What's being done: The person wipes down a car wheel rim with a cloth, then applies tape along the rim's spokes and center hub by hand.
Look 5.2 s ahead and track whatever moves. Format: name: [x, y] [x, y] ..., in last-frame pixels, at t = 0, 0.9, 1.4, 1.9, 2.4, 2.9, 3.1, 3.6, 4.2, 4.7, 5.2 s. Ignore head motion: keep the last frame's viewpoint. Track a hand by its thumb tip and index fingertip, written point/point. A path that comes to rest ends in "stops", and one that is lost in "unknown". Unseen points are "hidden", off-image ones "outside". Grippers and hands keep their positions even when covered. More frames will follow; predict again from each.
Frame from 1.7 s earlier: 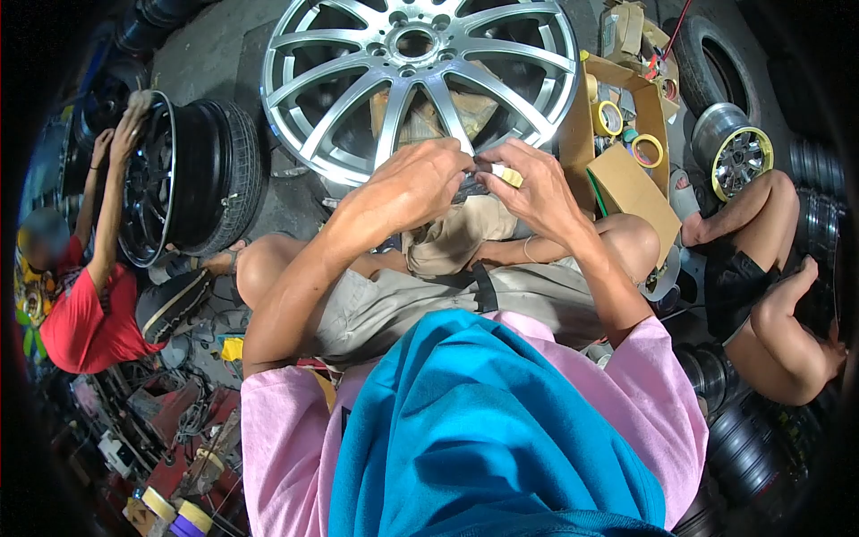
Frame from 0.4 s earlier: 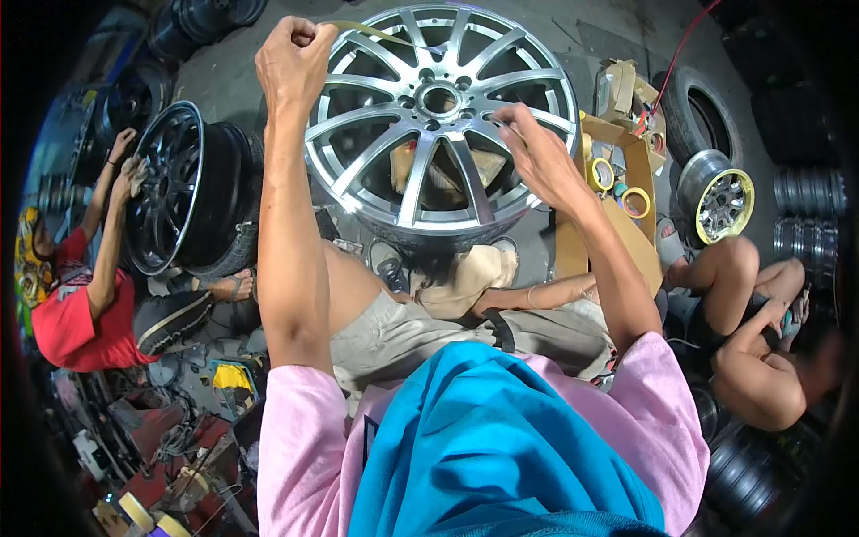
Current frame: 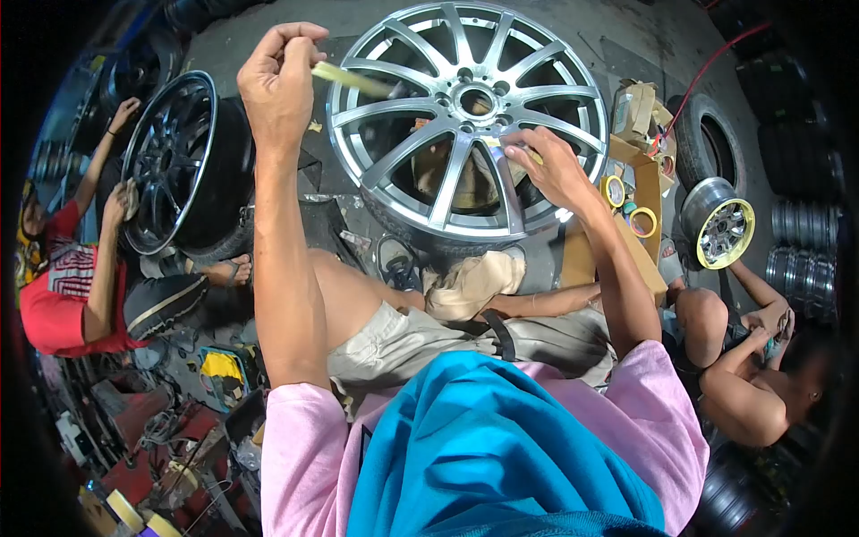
bunch of yellow masking tape strips: [346, 78] [461, 118] [485, 136] [490, 137] [487, 133] [486, 115] [482, 104] [463, 88] [443, 75] [385, 113] [295, 105]
small metal blade: [493, 141] [503, 150] [501, 150] [502, 147] [541, 140] [558, 147] [569, 148] [567, 132] [501, 120] [457, 115] [371, 86]
left hand: [303, 40]/[327, 30] [459, 124]/[459, 119] [471, 143]/[482, 134] [476, 143]/[487, 134] [487, 141]/[487, 133] [472, 103]/[467, 93] [469, 88]/[463, 79] [452, 65]/[448, 60] [447, 77]/[443, 78] [371, 29]/[370, 36] [194, 55]/[205, 50]
right hand: [512, 150]/[511, 139] [501, 157]/[503, 147] [499, 158]/[501, 145] [499, 151]/[502, 139] [537, 144]/[541, 133] [558, 155]/[561, 143] [571, 160]/[575, 146] [572, 141]/[565, 135] [497, 132]/[503, 120] [442, 139]/[449, 119] [337, 107]/[336, 98]

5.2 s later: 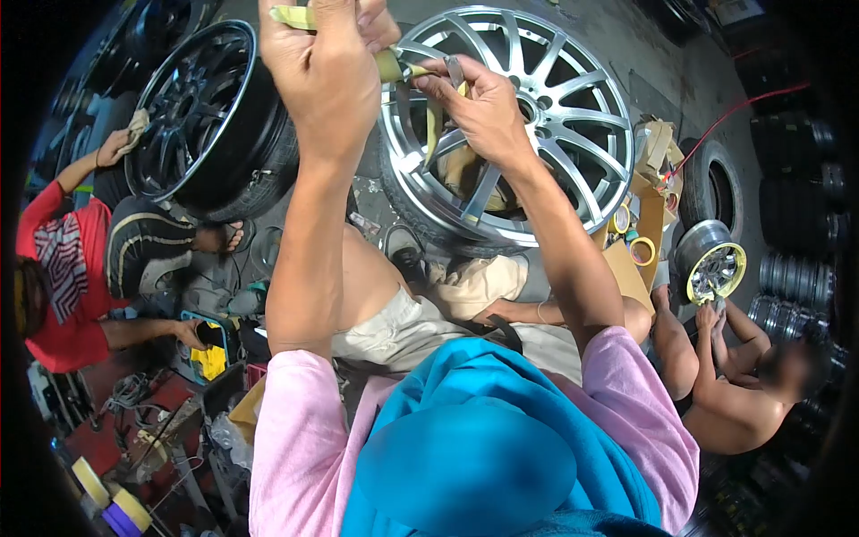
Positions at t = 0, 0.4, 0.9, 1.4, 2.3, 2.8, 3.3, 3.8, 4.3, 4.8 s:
bunch of yellow masking tape strips: [392, 64] [363, 105] [455, 97] [364, 66] [371, 66] [388, 58] [394, 65] [399, 93] [421, 91] [487, 134]
small metal blade: [455, 71] [486, 98] [521, 132] [550, 164] [499, 210] [496, 212] [491, 216] [490, 217] [479, 221] [543, 170]
left hand: outside [239, 16]/[262, 4] [437, 42]/[455, 39] [316, 21]/[351, 17] outside/[368, 36] [389, 14]/[402, 14] [408, 9]/[411, 17] [406, 24]/[422, 23] [446, 29]/[448, 46] [507, 134]/[499, 142]
right hand: [417, 81]/[414, 72] [394, 106]/[408, 72] [467, 98]/[483, 83] [536, 171]/[537, 169] [498, 216]/[501, 211] [495, 217]/[499, 213] [486, 220]/[495, 212] [480, 223]/[490, 214] [469, 227]/[479, 217] [507, 163]/[502, 166]

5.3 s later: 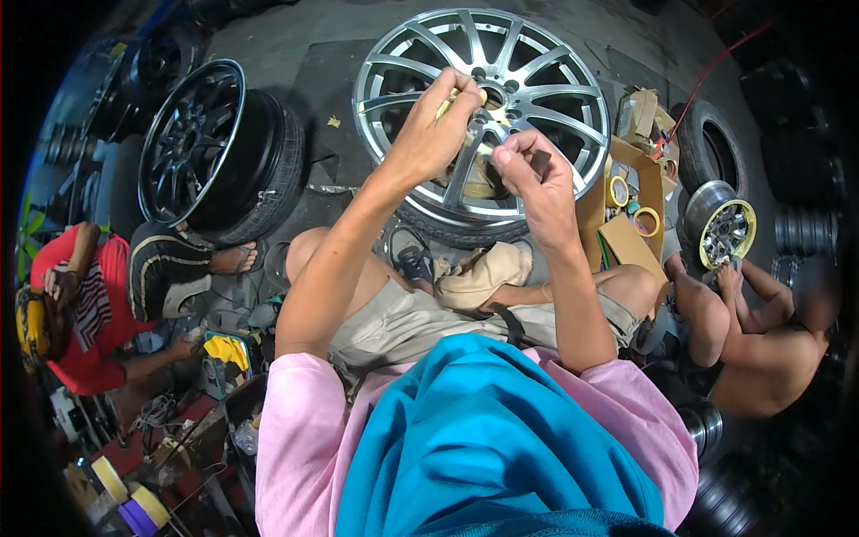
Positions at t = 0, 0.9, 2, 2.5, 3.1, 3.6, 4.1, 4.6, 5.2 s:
bunch of yellow masking tape strips: [459, 101] [490, 112] hidden hidden hidden hidden hidden hidden hidden
left hand: [473, 95]/[475, 102] [481, 108]/[498, 88] [321, 183]/[319, 173] [325, 107]/[324, 103] [468, 165]/[463, 153] [521, 197]/[516, 185] [495, 235]/[498, 219] [510, 213]/[510, 204] [526, 228]/[518, 223]
right hand: [495, 154]/[501, 157] [522, 134]/[524, 137] [699, 280]/[681, 285] [595, 340]/[597, 346] [520, 343]/[516, 347] [523, 360]/[514, 356] [567, 333]/[566, 332] [674, 390]/[666, 386] [626, 371]/[618, 382]

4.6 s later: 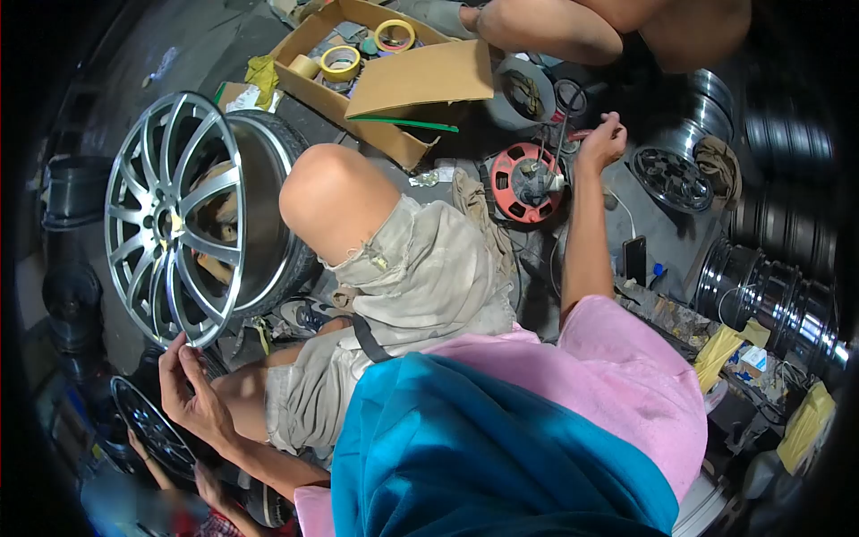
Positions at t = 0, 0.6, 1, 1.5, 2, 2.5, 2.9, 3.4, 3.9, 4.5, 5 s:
red-labelled tin can: [568, 98] [568, 98] [568, 98] [567, 100] [586, 122] [593, 125] [202, 94] [188, 502] [265, 466] [274, 441] [270, 437]
small red tube: [580, 136] [580, 136] [607, 124] [573, 100] [592, 118] [605, 123] [142, 258] [197, 412] [212, 437] [209, 429] hidden
left hand: [182, 349]/[182, 336] [206, 321]/[210, 314] [213, 296]/[214, 292] [209, 328]/[208, 320] [187, 337]/[188, 325] [210, 335]/[200, 316] [208, 407]/[132, 288] [194, 503]/[178, 482] [263, 472]/[272, 454] [287, 446]/[290, 436] [302, 498]/[299, 494]
right hand: [612, 114]/[601, 120] [574, 133]/[582, 149] [597, 114]/[595, 129] [562, 118]/[581, 106] [579, 127]/[612, 124] [588, 142]/[645, 127] [231, 200]/[158, 36] [195, 506]/[150, 491] [228, 460]/[198, 428] [222, 442]/[204, 412] [166, 364]/[167, 340]

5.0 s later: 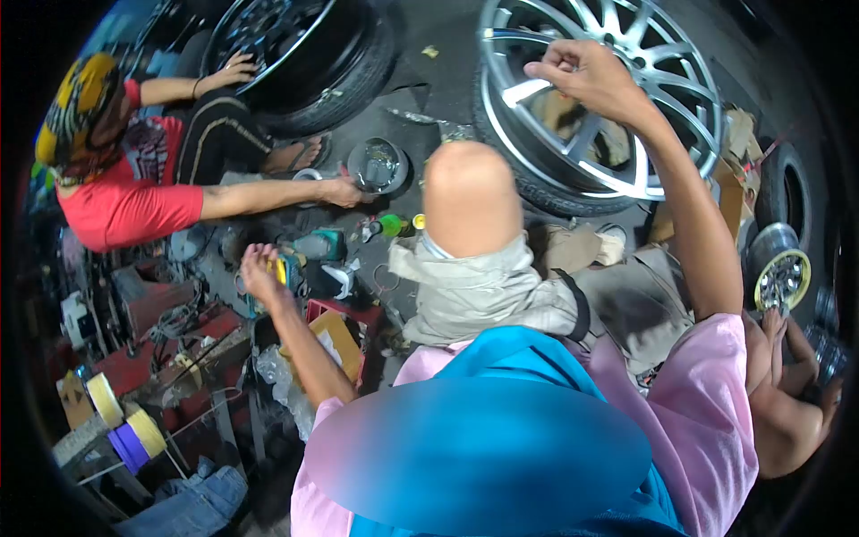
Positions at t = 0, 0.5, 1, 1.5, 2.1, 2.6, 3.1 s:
left hand: [252, 253]/[251, 245] outside outside/[530, 5] [573, 35]/[532, 43] [594, 102]/[554, 133] [573, 131]/[559, 122] [625, 50]/[615, 52]
right hand: [530, 73]/[558, 82] [738, 132]/[730, 133] [713, 165]/[712, 182] [706, 155]/[692, 176] [722, 109]/[727, 113] [734, 169]/[732, 172] [714, 158]/[716, 158]

